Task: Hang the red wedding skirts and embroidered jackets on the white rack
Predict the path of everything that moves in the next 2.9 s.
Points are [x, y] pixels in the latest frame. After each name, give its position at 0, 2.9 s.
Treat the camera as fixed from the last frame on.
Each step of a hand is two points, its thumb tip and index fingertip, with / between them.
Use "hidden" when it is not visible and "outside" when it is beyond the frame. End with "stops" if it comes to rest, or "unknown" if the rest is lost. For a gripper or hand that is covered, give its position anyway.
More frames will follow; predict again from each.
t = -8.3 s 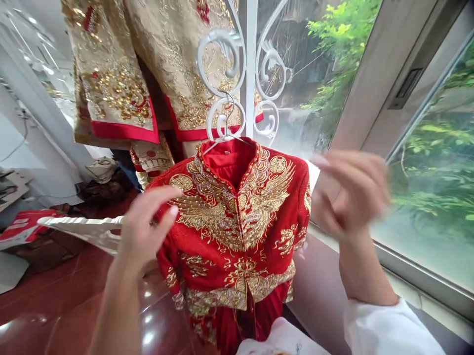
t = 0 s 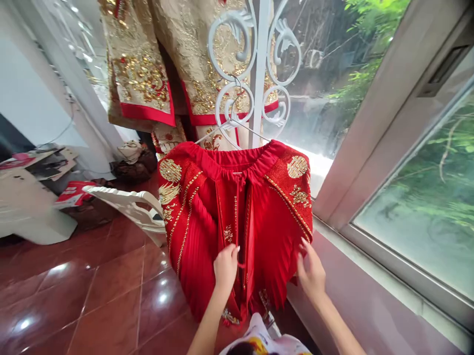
right hand: [287, 262]/[283, 245] [258, 205]/[255, 210]

